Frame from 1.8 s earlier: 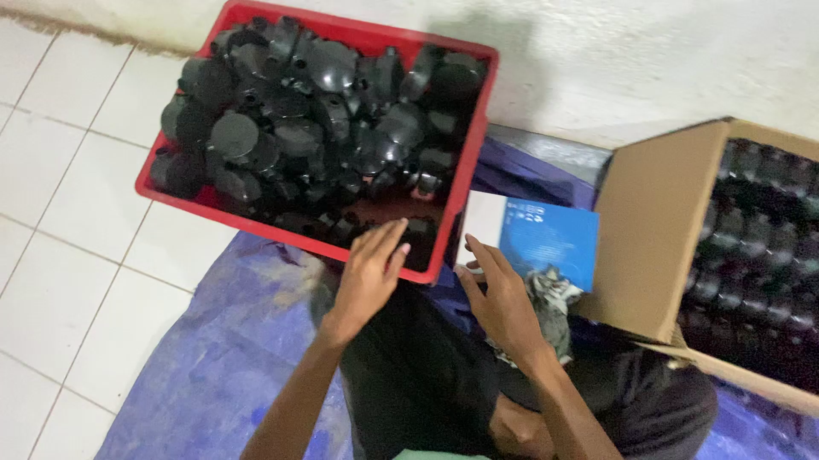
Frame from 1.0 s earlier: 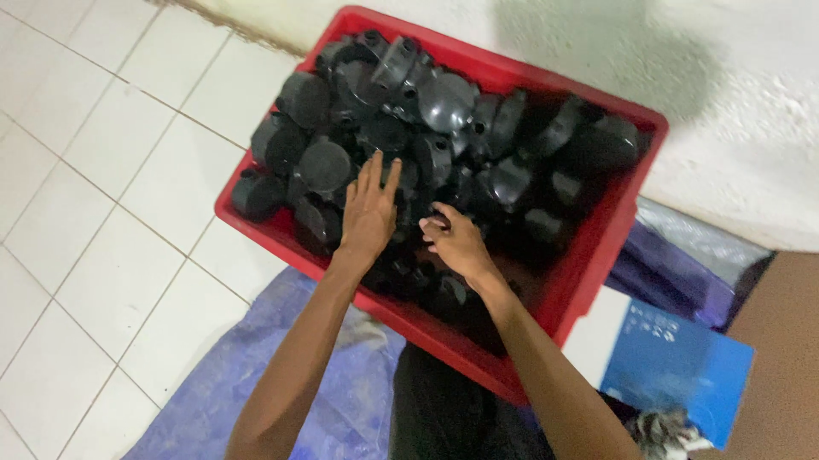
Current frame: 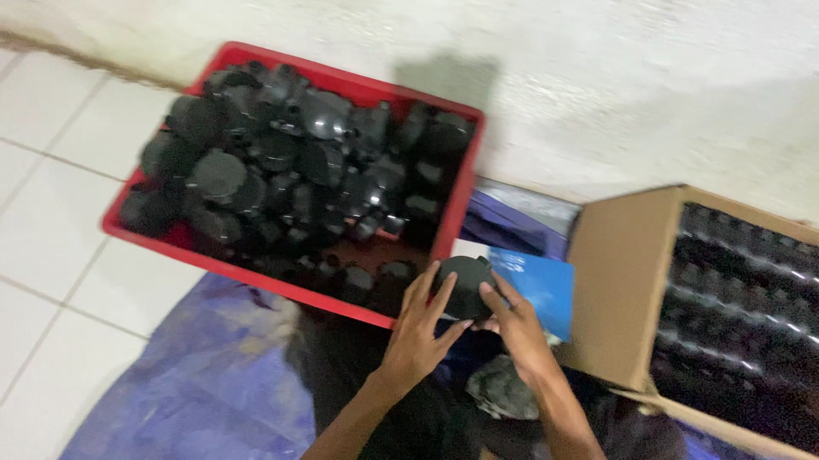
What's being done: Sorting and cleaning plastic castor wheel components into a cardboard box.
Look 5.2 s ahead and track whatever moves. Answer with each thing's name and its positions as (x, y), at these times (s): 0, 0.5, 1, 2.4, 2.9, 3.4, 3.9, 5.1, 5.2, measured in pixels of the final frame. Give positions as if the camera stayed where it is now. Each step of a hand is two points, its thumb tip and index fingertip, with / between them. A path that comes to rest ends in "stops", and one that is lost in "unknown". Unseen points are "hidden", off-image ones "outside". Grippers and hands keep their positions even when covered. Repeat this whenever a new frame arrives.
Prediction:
black round plastic castor component: (463, 286) (515, 301) (520, 297) (528, 300) (527, 295) (523, 294) (523, 298) (529, 295) (529, 294)
gray stained cleaning rag: (504, 387) (504, 387) (530, 366) (567, 388) (557, 369) (561, 379) (551, 354) (583, 369) (583, 366)
left hand: (467, 326)/(451, 273) (515, 331)/(514, 295) (517, 321)/(513, 288) (521, 322)/(510, 285) (521, 321)/(510, 285) (519, 320)/(509, 283) (518, 320)/(509, 284) (523, 323)/(523, 292) (525, 322)/(524, 290)
right hand: (485, 288)/(483, 273) (531, 308)/(540, 299) (514, 358)/(570, 347) (560, 334)/(560, 310) (535, 315)/(534, 292) (535, 315)/(540, 292) (547, 294)/(545, 280) (535, 321)/(536, 298) (537, 319)/(536, 294)

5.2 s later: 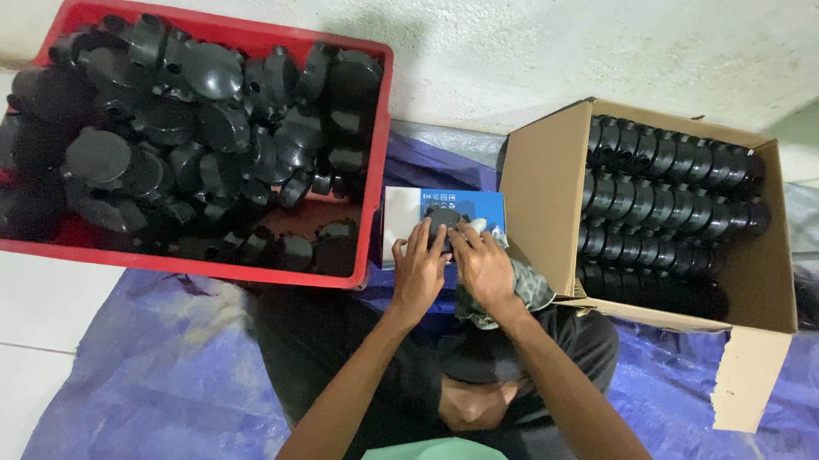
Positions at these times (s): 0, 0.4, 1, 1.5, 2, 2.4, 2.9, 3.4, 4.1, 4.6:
gray stained cleaning rag: (499, 285) (487, 284) (496, 283) (493, 294) (493, 304) (480, 292) (495, 297) (482, 295) (498, 306) (484, 281)
right hand: (457, 252)/(453, 229) (474, 228)/(474, 215) (461, 233)/(458, 219) (479, 242)/(477, 231) (457, 266)/(454, 240) (464, 234)/(462, 225) (459, 263)/(454, 233) (475, 238)/(473, 229) (464, 273)/(458, 252) (466, 228)/(459, 219)

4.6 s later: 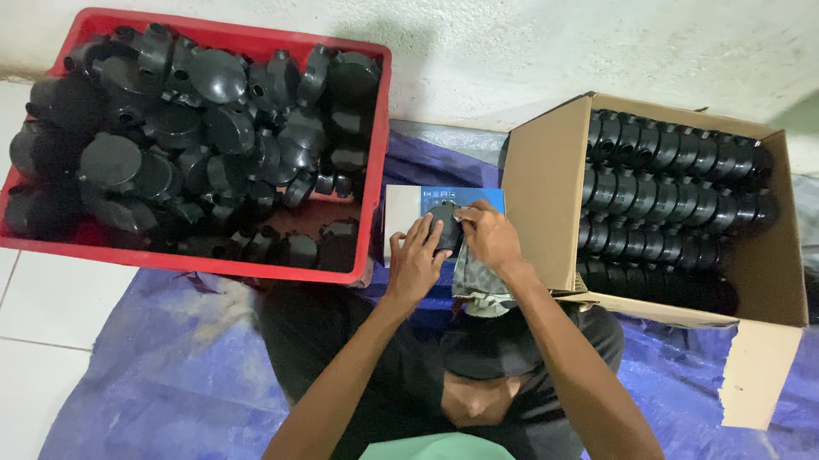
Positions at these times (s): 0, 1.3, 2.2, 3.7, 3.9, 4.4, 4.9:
gray stained cleaning rag: (484, 273) (485, 281) (491, 295) stops
left hand: (450, 255)/(438, 221) (452, 256)/(445, 225) (442, 254)/(439, 225) (435, 266)/(443, 229) (451, 255)/(443, 227) stops
right hand: (464, 221)/(457, 213) (473, 227)/(467, 215) (460, 249)/(457, 232) (482, 239)/(480, 227) (487, 231)/(489, 217) (464, 245)/(462, 224) (464, 244)/(462, 227)

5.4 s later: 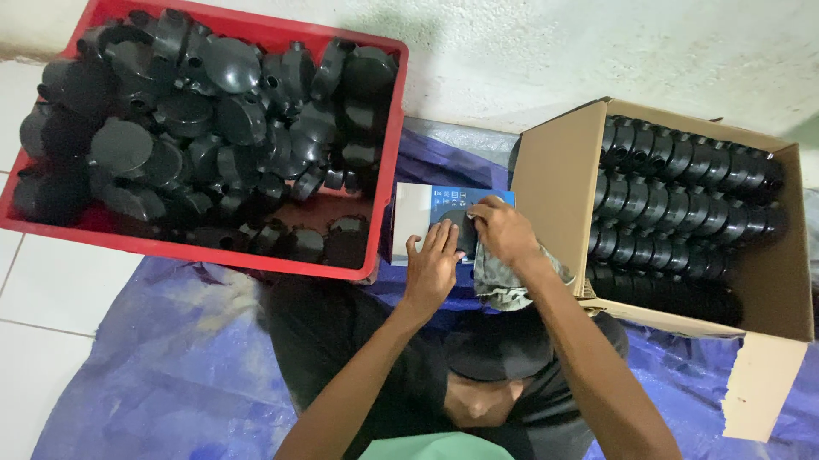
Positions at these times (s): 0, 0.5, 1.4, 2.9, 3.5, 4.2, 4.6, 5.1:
gray stained cleaning rag: (509, 271) (501, 298) (501, 285) (491, 323) (505, 288) (506, 288) (500, 286) (491, 325)
right hand: (476, 220)/(471, 211) (495, 249)/(492, 237) (478, 232)/(473, 219) (480, 273)/(480, 258) (476, 242)/(472, 226) (481, 235)/(473, 224) (492, 235)/(489, 224) (485, 266)/(483, 253)

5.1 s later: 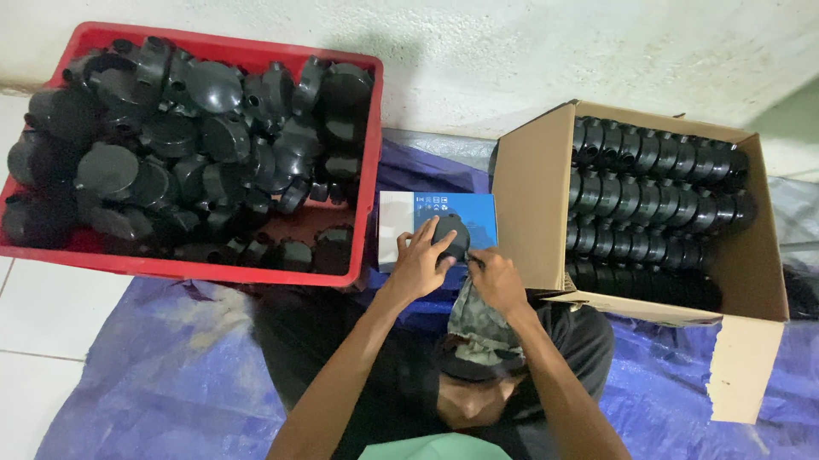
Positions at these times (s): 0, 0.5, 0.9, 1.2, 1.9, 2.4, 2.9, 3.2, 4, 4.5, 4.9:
gray stained cleaning rag: (481, 319) (492, 287) (493, 270) (488, 288) (485, 279) (491, 303) (468, 317) (478, 309) (466, 317) (463, 312) (478, 315)
left hand: (450, 263)/(453, 233) (452, 262)/(437, 225) (454, 262)/(438, 225) (454, 262)/(437, 226) (452, 262)/(437, 225) (450, 261)/(436, 225) (453, 257)/(435, 221) (447, 260)/(439, 221) (448, 258)/(434, 224) (446, 256)/(436, 223) (449, 257)/(429, 225)
right hand: (472, 262)/(470, 250) (461, 241)/(461, 227) (458, 224)/(450, 216) (469, 240)/(462, 227) (471, 233)/(473, 218) (475, 258)/(474, 241) (460, 268)/(465, 251) (477, 260)/(483, 245) (467, 264)/(475, 249) (465, 258)/(471, 247) (468, 268)/(471, 249)

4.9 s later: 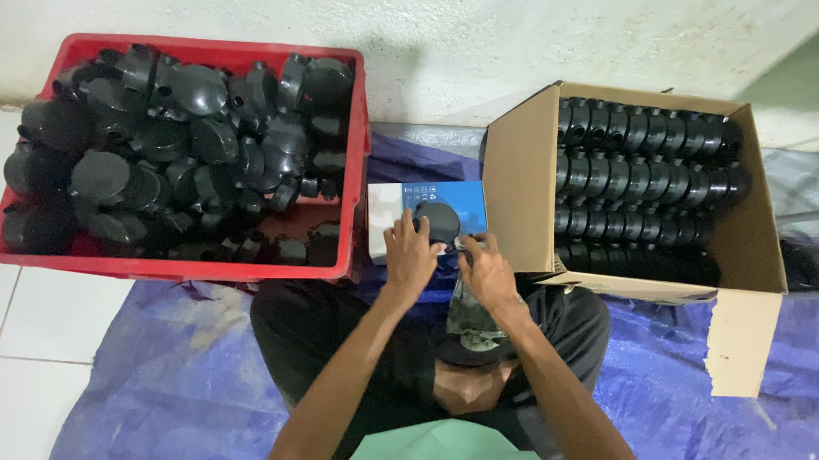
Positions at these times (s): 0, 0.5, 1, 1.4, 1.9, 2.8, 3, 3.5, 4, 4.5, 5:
gray stained cleaning rag: (475, 304) (494, 296) (495, 298) (479, 299) (455, 307) (470, 307) (480, 305) (492, 300) (473, 301) (472, 296) (458, 287)
left hand: (444, 248)/(423, 217) (437, 248)/(434, 212) (439, 249)/(435, 213) (442, 241)/(439, 210) (444, 246)/(443, 213) (449, 246)/(440, 212) (441, 244)/(440, 215) (440, 242)/(433, 213) (441, 243)/(436, 208) stops
right hand: (462, 258)/(464, 238) (459, 262)/(458, 240) (446, 277)/(440, 255) (481, 254)/(494, 237) (459, 257)/(471, 242) (458, 262)/(462, 246) (470, 259)/(472, 240) (450, 269)/(446, 247) (478, 254)/(487, 237) (470, 252)/(476, 236) (471, 242)/(484, 227)

